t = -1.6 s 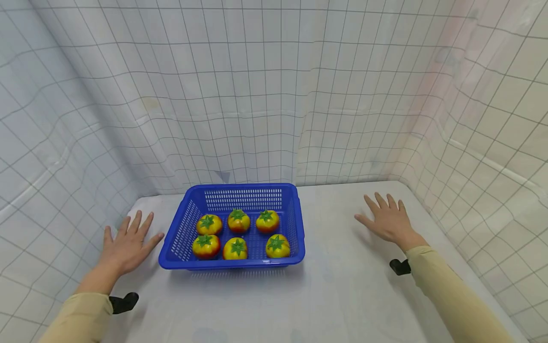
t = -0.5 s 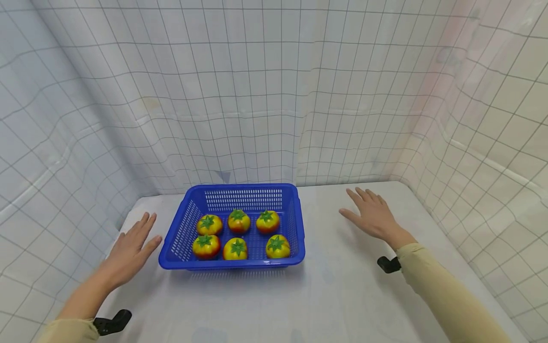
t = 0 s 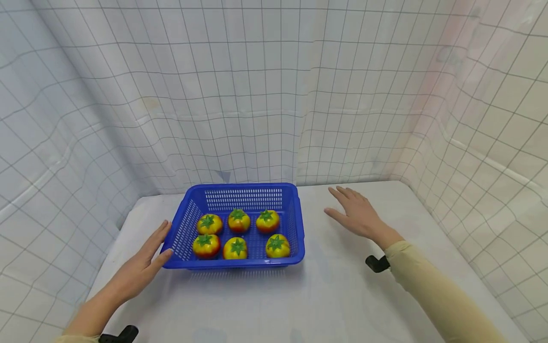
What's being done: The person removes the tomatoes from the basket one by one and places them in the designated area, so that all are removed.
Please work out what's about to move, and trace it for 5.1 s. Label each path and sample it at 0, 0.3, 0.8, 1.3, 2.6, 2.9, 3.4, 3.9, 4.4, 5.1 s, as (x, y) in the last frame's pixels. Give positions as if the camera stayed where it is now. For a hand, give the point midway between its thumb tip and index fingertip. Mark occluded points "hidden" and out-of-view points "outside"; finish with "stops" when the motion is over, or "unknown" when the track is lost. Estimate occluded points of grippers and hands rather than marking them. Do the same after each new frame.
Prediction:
left hand: (163, 236) (164, 244) (168, 249) (171, 258) stops
right hand: (320, 199) (309, 200) (286, 204) (269, 202) (255, 208) (254, 210) (256, 214) (258, 215) (258, 218) (257, 221)

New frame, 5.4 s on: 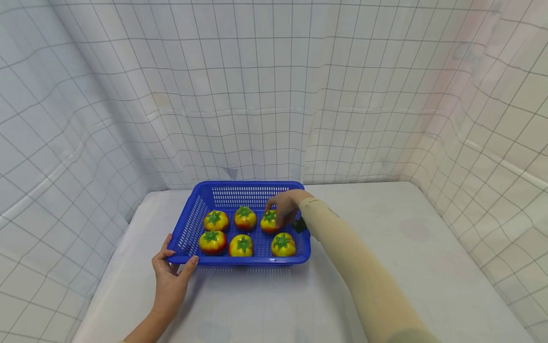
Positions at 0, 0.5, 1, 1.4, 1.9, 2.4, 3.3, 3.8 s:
yellow-red tomato: (271, 222) (268, 214) (281, 197) (299, 192) (321, 189) (335, 190) (344, 203) (345, 209)
right hand: (262, 220) (259, 213) (272, 196) (289, 190) (312, 187) (329, 190) (336, 202) (337, 208)

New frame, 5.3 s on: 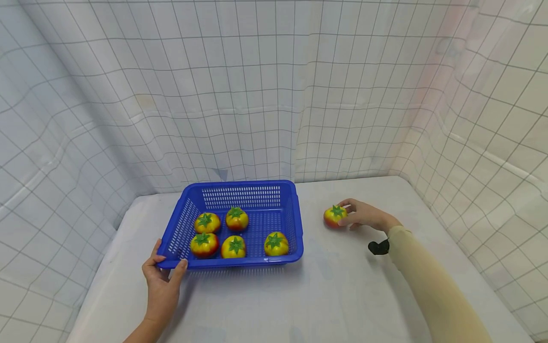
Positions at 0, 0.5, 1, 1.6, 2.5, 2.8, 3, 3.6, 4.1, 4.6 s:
right hand: (330, 215) (330, 215) (330, 214) (332, 212) (338, 198) (330, 198) (324, 197) (295, 198) (262, 200) (242, 203)

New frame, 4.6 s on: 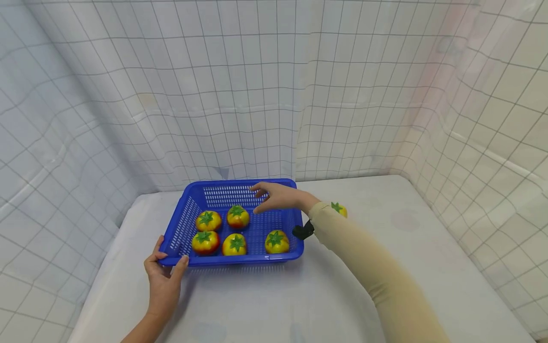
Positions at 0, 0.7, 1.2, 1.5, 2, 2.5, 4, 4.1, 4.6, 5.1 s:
yellow-red tomato: (238, 218) (238, 218) (238, 218) (238, 218) (238, 217) (238, 218) (238, 217) (238, 216) (245, 204) (255, 199)
right hand: (243, 201) (237, 207) (232, 210) (231, 211) (230, 212) (228, 214) (228, 217) (228, 216) (237, 204) (246, 198)

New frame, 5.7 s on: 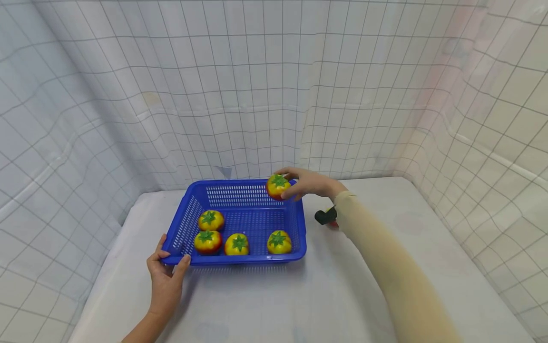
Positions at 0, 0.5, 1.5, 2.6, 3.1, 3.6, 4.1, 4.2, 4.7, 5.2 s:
yellow-red tomato: (278, 187) (297, 184) (324, 189) (357, 195) (364, 200) (367, 205) (368, 212) stops
right hand: (269, 186) (288, 183) (315, 187) (349, 193) (356, 199) (359, 204) (360, 211) stops

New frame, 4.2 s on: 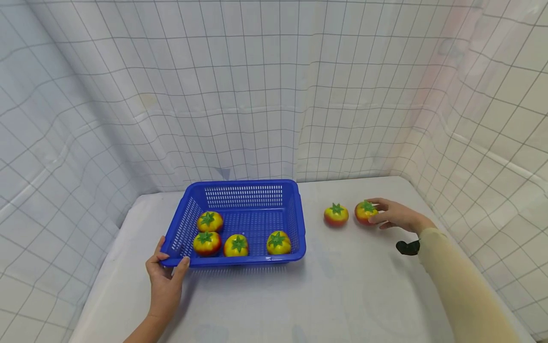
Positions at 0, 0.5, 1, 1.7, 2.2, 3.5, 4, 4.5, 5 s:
right hand: (358, 211) (358, 213) (358, 213) (357, 213) (358, 213) (378, 197) (363, 193) (340, 193) (321, 195)

